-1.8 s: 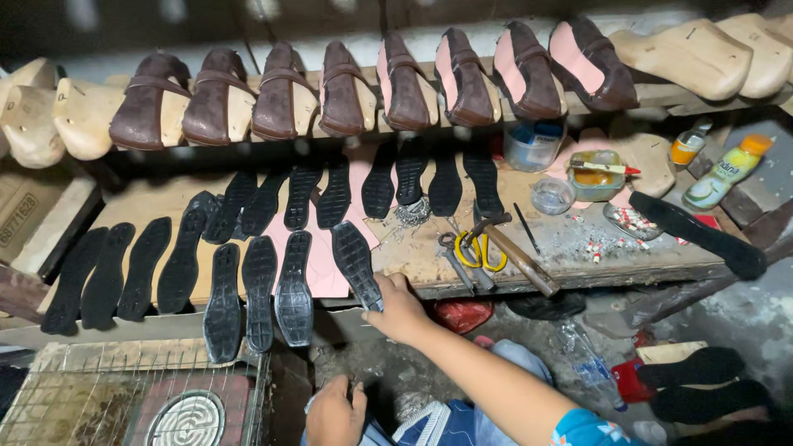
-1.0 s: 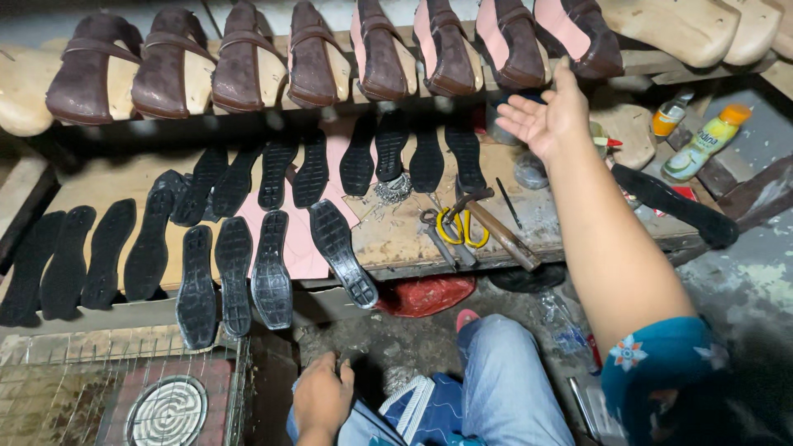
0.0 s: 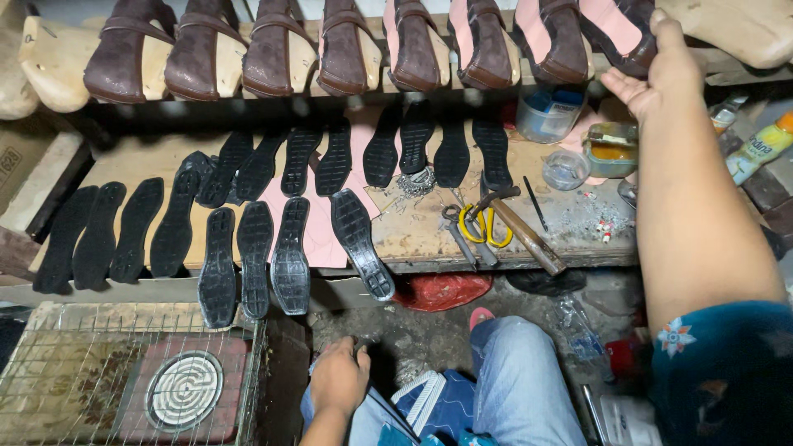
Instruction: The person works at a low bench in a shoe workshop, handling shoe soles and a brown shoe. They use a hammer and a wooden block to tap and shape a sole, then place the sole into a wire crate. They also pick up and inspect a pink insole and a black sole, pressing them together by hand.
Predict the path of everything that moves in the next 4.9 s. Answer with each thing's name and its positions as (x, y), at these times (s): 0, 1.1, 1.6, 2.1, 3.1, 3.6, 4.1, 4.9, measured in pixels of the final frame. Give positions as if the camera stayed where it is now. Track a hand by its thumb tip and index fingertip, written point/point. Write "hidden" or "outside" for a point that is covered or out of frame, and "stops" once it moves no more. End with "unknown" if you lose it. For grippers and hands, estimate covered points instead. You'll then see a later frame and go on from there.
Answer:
brown shoe on wooden last: (619, 33) (357, 281) (310, 298) (217, 330) (117, 355) (117, 354) (128, 358) (128, 358)
black rubber sole: (362, 244) (362, 244) (362, 244) (362, 244) (362, 244) (362, 244) (356, 240) (373, 220)
black rubber sole: (290, 256) (290, 256) (290, 256) (290, 256) (290, 256) (290, 256) (287, 252) (319, 232)
left hand: (364, 351)/(353, 347) (320, 340)/(351, 302) (300, 360)/(304, 321) (202, 363)/(185, 370) (78, 347)/(78, 384) (91, 355)/(19, 402) (269, 310)/(284, 311) (315, 279)/(298, 267)
right hand: (662, 11)/(642, 25) (437, 342)/(398, 346) (342, 402)/(367, 334) (340, 415)/(332, 376) (420, 355)/(424, 329) (429, 353)/(432, 329) (367, 297)/(373, 281) (410, 237)/(412, 226)

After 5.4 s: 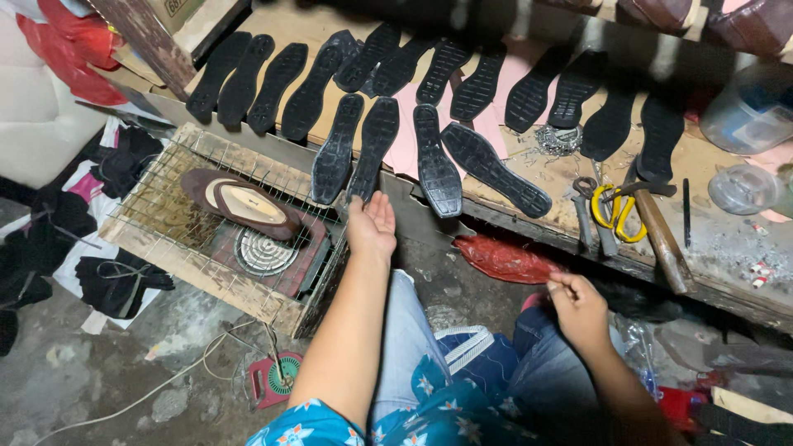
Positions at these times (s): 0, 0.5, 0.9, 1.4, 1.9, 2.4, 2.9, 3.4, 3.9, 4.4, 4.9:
black rubber sole: (496, 170) (496, 170) (496, 170) (496, 170) (496, 170) (496, 170) (479, 146) (475, 140) (476, 146) stops
black rubber sole: (373, 149) (410, 137) stops
black rubber sole: (336, 149) (336, 149) (350, 131) (393, 127) (389, 112) (391, 125) (380, 110) stops
black rubber sole: (311, 93) (311, 93) (311, 93) (311, 93) (311, 93) (311, 93) (311, 93) (310, 83) (320, 75) (351, 113) (337, 144)
left hand: (354, 194)/(374, 192) (408, 168)/(397, 187) (367, 163)/(338, 146) (429, 153)/(410, 135) (424, 136)/(406, 125) (405, 108)/(395, 118) (365, 69)/(344, 51) (331, 61)/(311, 41) (318, 43)/(317, 38) (328, 95)/(322, 66) (316, 115)/(317, 90)
right hand: (552, 283)/(553, 275) (546, 286)/(547, 280) (539, 275)/(539, 268) (558, 157)/(567, 133) (547, 105)/(567, 86) (542, 108)/(560, 87) (471, 137)/(471, 125) (469, 127)/(469, 121) (463, 141)/(465, 132) (460, 160)/(465, 151) (459, 163)/(463, 154)

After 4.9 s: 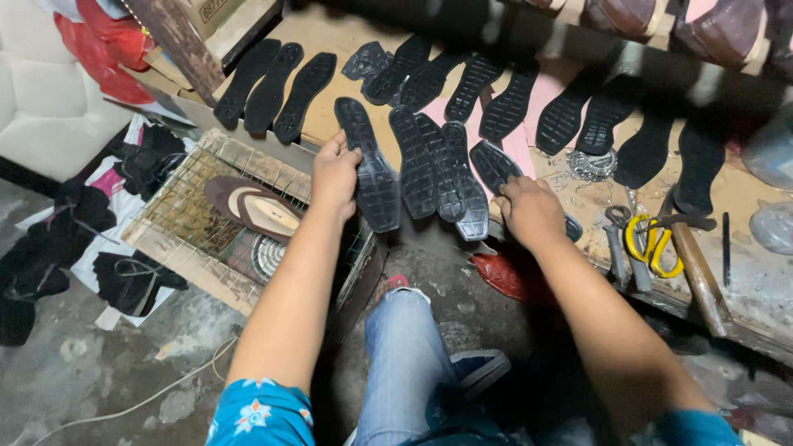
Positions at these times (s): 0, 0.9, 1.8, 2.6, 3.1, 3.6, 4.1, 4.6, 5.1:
black rubber sole: (511, 181) (507, 162) (528, 191) stops
black rubber sole: (368, 165) (333, 117) stops
black rubber sole: (569, 110) (569, 110) (566, 108) (575, 102) (444, 196) (437, 204) (448, 277) (227, 248) (221, 252)
left hand: (361, 148)/(362, 123) (387, 86)/(375, 67) (450, 154)/(447, 137) (484, 215)/(461, 173) (441, 205)/(442, 188) (435, 208)/(439, 193) (436, 260)/(456, 222) (212, 240)/(191, 223) (213, 247)/(212, 239)
right hand: (499, 200)/(503, 190) (498, 168)/(502, 157) (536, 137)/(538, 135) (596, 131)/(594, 115) (494, 239)/(495, 211) (484, 271)/(477, 254) (480, 232)/(484, 200) (473, 231)/(486, 191) (467, 230)/(480, 189)

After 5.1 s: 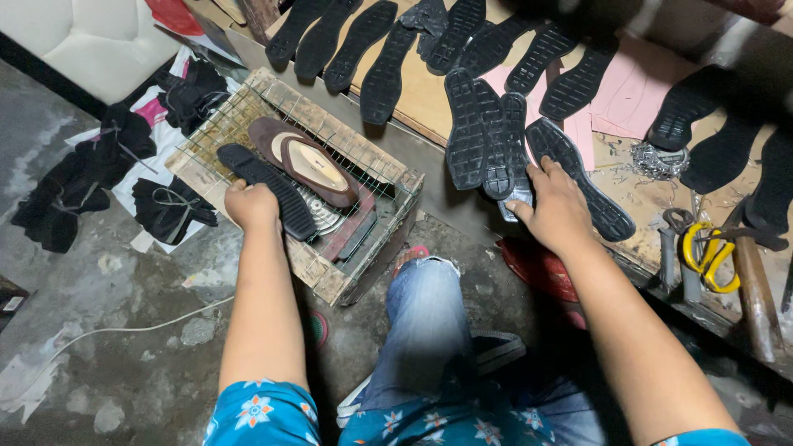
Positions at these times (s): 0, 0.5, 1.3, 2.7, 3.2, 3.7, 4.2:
black rubber sole: (268, 190) (258, 185) (258, 185) (265, 184) (270, 179) (271, 185) (258, 203)
left hand: (259, 185)/(259, 177) (317, 184)/(284, 170) (328, 156)/(278, 164) (319, 214)/(267, 200) (322, 198)/(269, 205) (330, 200)/(274, 200) (529, 215)/(531, 179)
right hand: (511, 206)/(532, 166) (507, 205)/(529, 166) (503, 204)/(525, 168) (505, 205)/(526, 168) (504, 205)/(525, 169) (509, 206)/(530, 169) (534, 225)/(558, 184)

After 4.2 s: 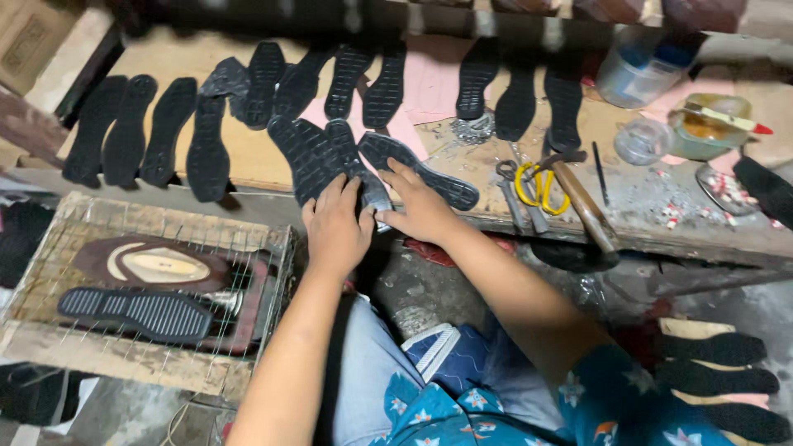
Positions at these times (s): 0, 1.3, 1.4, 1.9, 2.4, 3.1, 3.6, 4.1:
black rubber sole: (419, 172) (421, 170) (418, 166) (387, 166) (372, 184) stops
left hand: (369, 210)/(355, 179) (401, 202)/(394, 167) (403, 200)/(380, 152) (397, 207)/(395, 143) (407, 203)/(401, 166) (364, 216)/(355, 182) (374, 229)/(365, 195) (386, 236)/(376, 198)
right hand: (380, 217)/(382, 173) (461, 179)/(473, 160) (454, 203)/(464, 164) (415, 203)/(432, 181) (517, 207)/(519, 187) (475, 221)/(477, 214) (487, 237)/(490, 222) (471, 286)/(484, 249)

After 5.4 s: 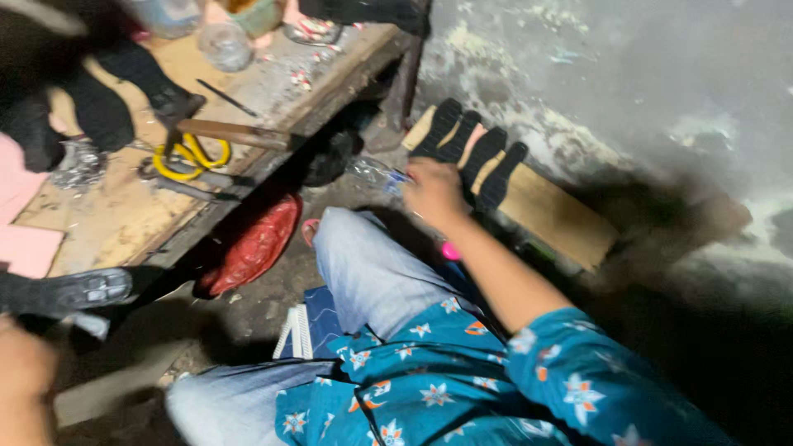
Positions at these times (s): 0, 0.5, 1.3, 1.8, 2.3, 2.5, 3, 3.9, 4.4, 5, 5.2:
long wooden block: hidden hidden hidden (225, 234) (269, 279) (278, 269) (286, 283) (279, 268) (271, 265) (266, 251) (260, 253)
right hand: (406, 185)/(408, 173) (575, 133)/(593, 124) (463, 137)/(458, 103) (187, 356)/outside (319, 268)/(259, 240) (329, 261)/(268, 236) (336, 275)/(288, 241) (332, 253)/(279, 216) (324, 249)/(275, 210) (253, 193)/(234, 173) (154, 102)/(149, 96)

